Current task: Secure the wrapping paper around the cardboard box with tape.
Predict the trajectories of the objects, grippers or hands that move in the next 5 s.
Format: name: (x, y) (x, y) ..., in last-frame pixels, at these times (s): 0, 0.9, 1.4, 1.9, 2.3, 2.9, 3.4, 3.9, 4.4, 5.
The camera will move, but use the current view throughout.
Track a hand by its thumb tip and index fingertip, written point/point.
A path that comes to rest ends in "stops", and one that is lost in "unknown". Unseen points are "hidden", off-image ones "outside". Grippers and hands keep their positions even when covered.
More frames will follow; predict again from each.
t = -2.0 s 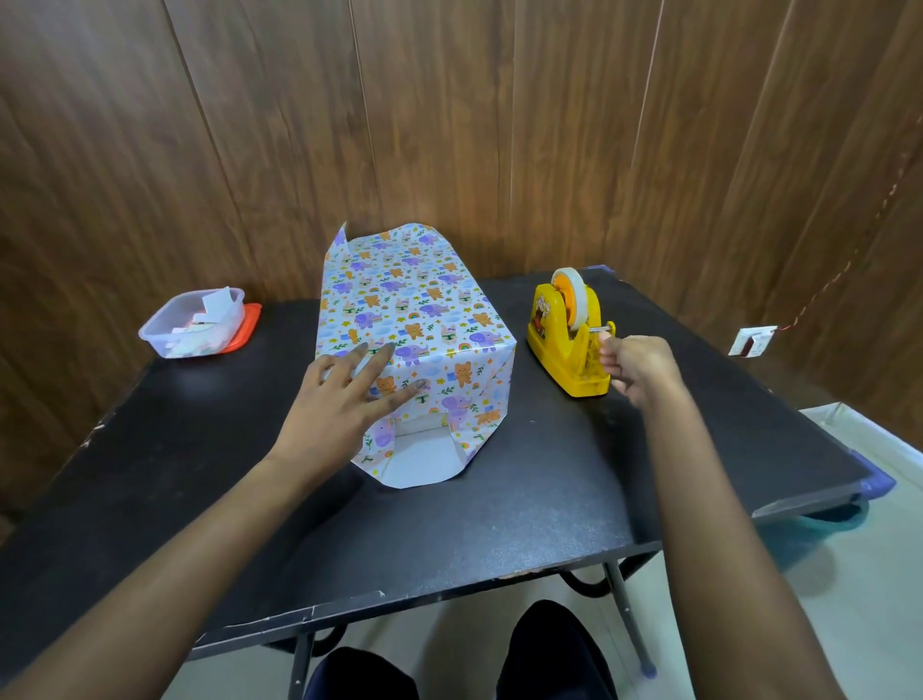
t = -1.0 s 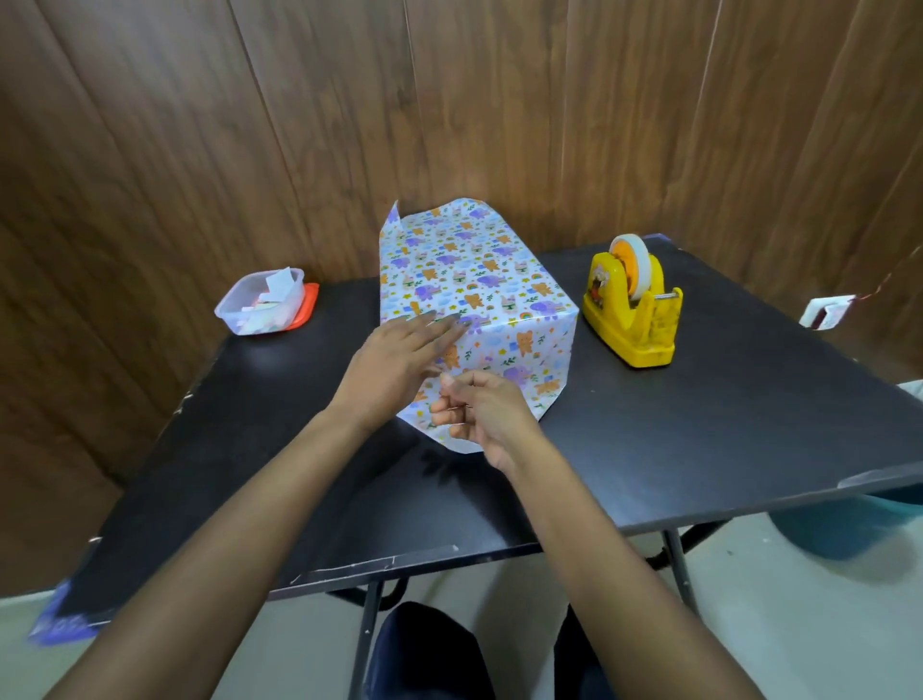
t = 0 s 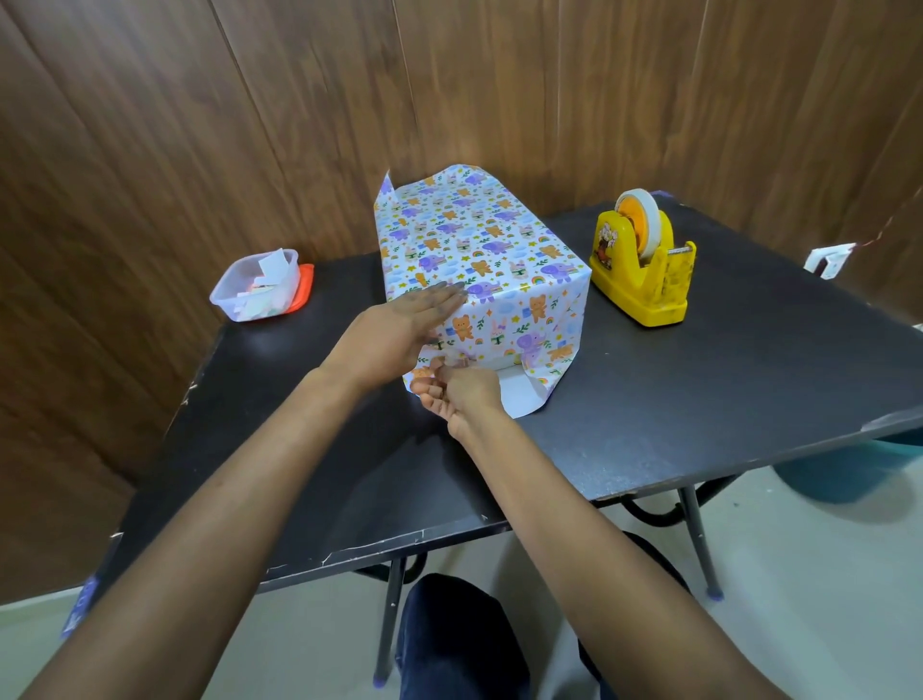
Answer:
cardboard box in animal-print wrapping paper: (479, 274) (479, 274) (479, 274) (455, 287) (488, 250) (468, 281) (472, 292) (471, 274) stops
left hand: (424, 329)/(462, 284) (426, 329)/(462, 286) (444, 300)/(444, 275) (378, 294)/(369, 266) (454, 302)/(478, 300) (392, 388)/(437, 363) (399, 316)/(431, 360) (420, 335)/(422, 343) (431, 350)/(430, 356) (465, 338)/(414, 303)
right hand: (438, 362)/(431, 362) (434, 356)/(453, 379) (608, 292)/(593, 324) (562, 292)/(545, 333) (546, 151)/(514, 180) (508, 278)/(494, 288) (560, 262)/(582, 285) (566, 272)/(562, 287) (549, 319)/(555, 319) (540, 334)/(553, 340)

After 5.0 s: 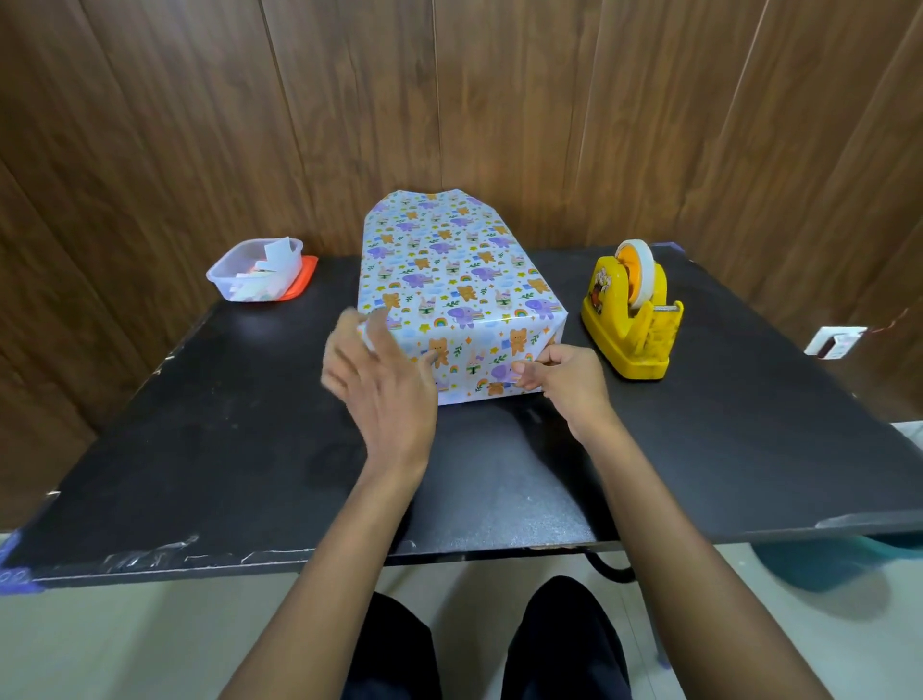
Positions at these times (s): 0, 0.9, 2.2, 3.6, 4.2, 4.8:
left hand: (434, 359)/(384, 316) (453, 367)/(495, 325) (447, 375)/(491, 320) (438, 362)/(503, 339) (427, 373)/(502, 341) (420, 377)/(496, 341)
right hand: (512, 367)/(523, 376) (636, 280)/(637, 293) (650, 342)/(639, 338) (528, 355)/(552, 355) (527, 366)/(563, 377) (653, 289)/(668, 291)

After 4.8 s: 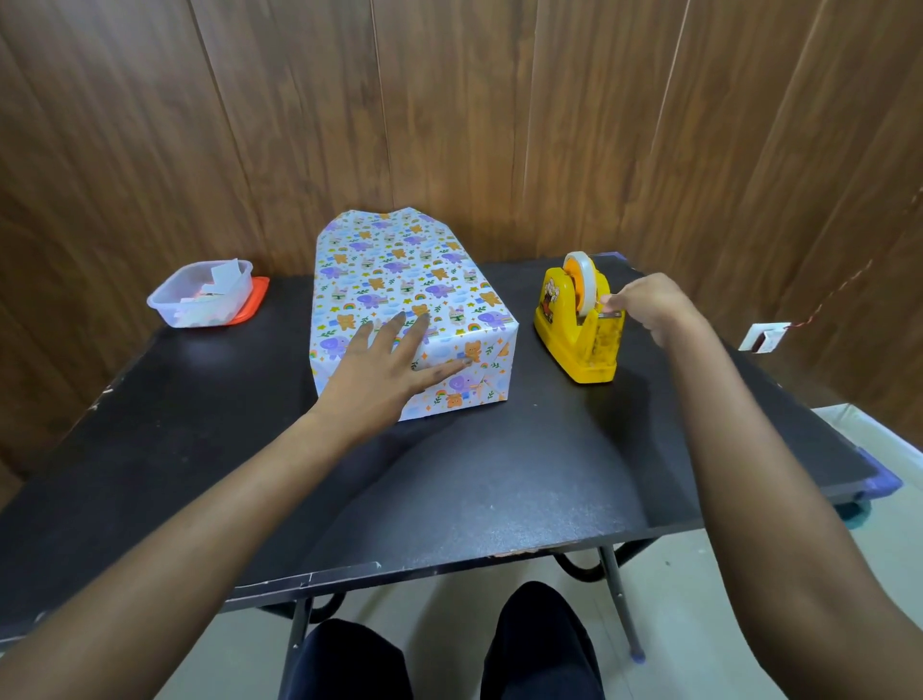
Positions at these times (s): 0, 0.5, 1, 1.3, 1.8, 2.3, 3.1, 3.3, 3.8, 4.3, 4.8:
left hand: (379, 394)/(453, 355) (378, 391)/(453, 353) (382, 392)/(452, 353) (382, 399)/(453, 355) (376, 400)/(450, 357) (389, 408)/(449, 351) (366, 366)/(380, 314) stops
right hand: (597, 297)/(612, 299) (602, 321)/(605, 332) (605, 329)/(594, 335) (609, 329)/(598, 332) (593, 333)/(586, 323) (599, 376)/(590, 362) (384, 401)/(384, 409) (373, 393)/(370, 401) (374, 393)/(366, 407) (374, 401)/(383, 421) (374, 394)/(397, 416)

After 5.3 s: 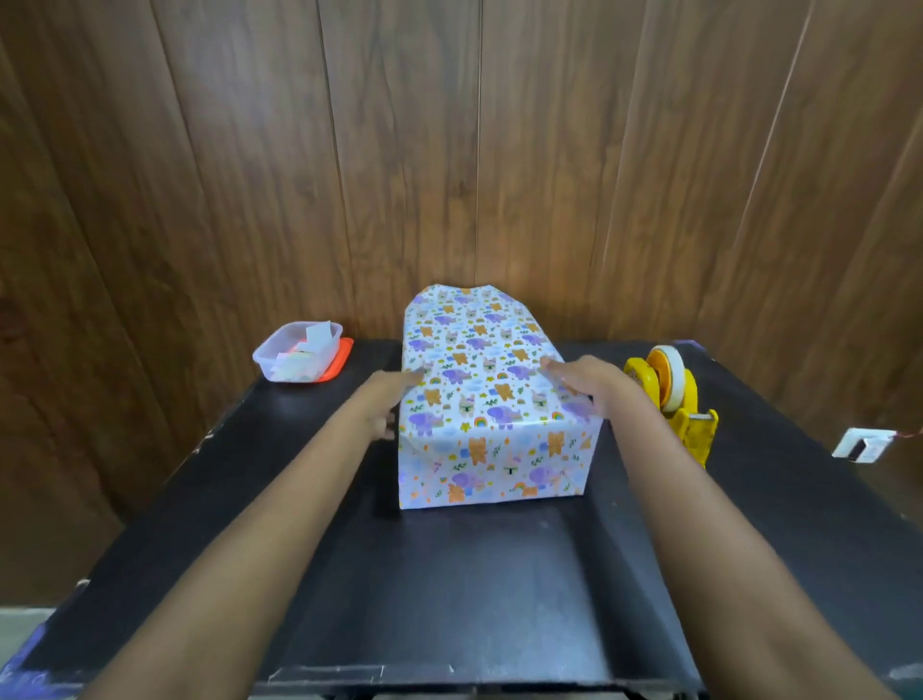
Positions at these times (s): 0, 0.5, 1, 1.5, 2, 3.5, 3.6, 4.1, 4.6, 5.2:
cardboard box in animal-print wrapping paper: (487, 393) (494, 322) (491, 288) (452, 288) (507, 410) (522, 414) stops
left hand: (432, 369)/(420, 388) (436, 377)/(427, 334) (375, 329)/(417, 338) (418, 388)/(439, 394) (474, 418)/(472, 446) (491, 366)/(571, 316) (498, 367)/(573, 316) (494, 363)/(551, 306) (499, 366)/(601, 344) (504, 372)/(602, 355)
right hand: (537, 361)/(554, 384) (557, 373)/(551, 334) (591, 335)/(563, 358) (611, 283)/(594, 292) (546, 289)/(538, 298) (569, 400)/(545, 309) (558, 392)/(540, 313) (576, 380)/(538, 316) (607, 353)/(612, 291) (694, 396)/(711, 396)

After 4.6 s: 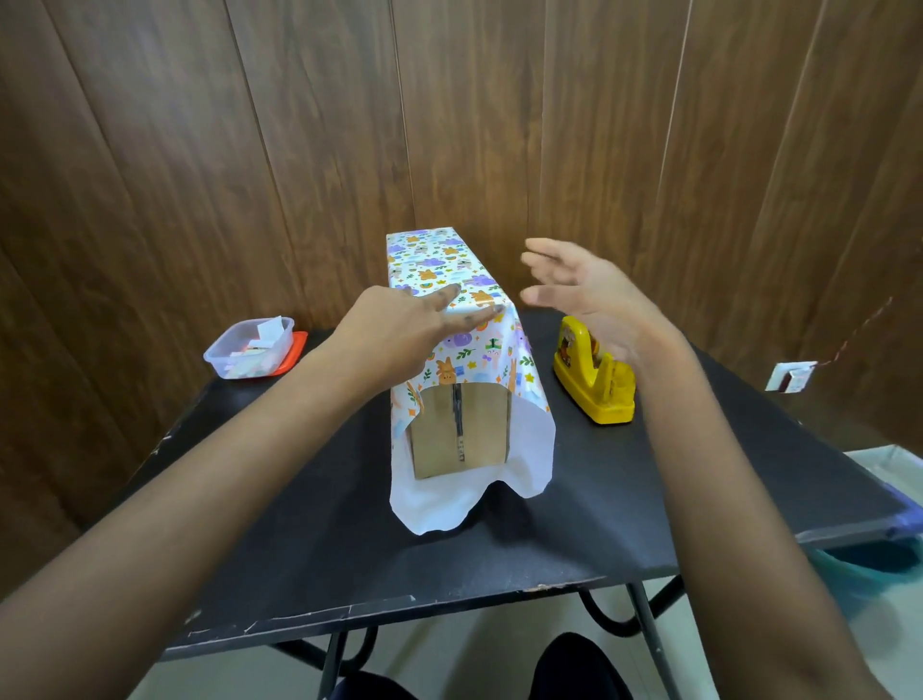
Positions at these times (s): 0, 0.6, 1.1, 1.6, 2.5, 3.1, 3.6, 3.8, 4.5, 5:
cardboard box in animal-print wrapping paper: (457, 368) (457, 368) (457, 368) (457, 368) (457, 368) (457, 368) (455, 368) (422, 368) (447, 356) (409, 349)
left hand: (428, 327)/(512, 294) (434, 332)/(508, 301) (434, 335)/(508, 302) (425, 329)/(515, 298) (433, 330)/(512, 295) (430, 331)/(509, 296) (425, 333)/(490, 274) (382, 344)/(403, 273) (374, 388)/(390, 382) (371, 260)/(387, 272)
right hand: (522, 303)/(525, 249) (616, 339)/(632, 339) (619, 376)/(616, 372) (614, 385)/(608, 369) (473, 381)/(461, 397) (467, 388)/(477, 426) (432, 399)/(445, 422) (552, 323)/(542, 341) (498, 275)/(482, 281) (433, 311)/(424, 288)

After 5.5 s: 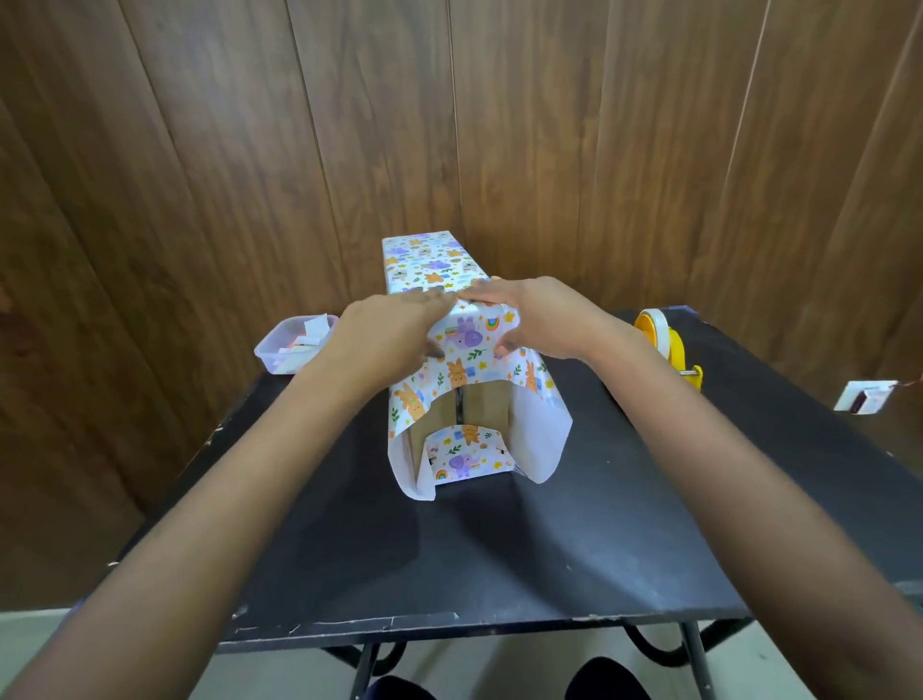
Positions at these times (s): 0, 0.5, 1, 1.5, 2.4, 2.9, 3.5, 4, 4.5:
left hand: (441, 334)/(461, 273) (429, 344)/(459, 269) (433, 342)/(495, 282) stops
right hand: (499, 348)/(459, 284) (478, 346)/(479, 266) (490, 323)/(501, 269) (678, 354)/(686, 366) (687, 387)/(683, 386) (615, 362)/(620, 366) (456, 392)/(455, 397) (447, 394)/(472, 421) (448, 407)/(468, 426)

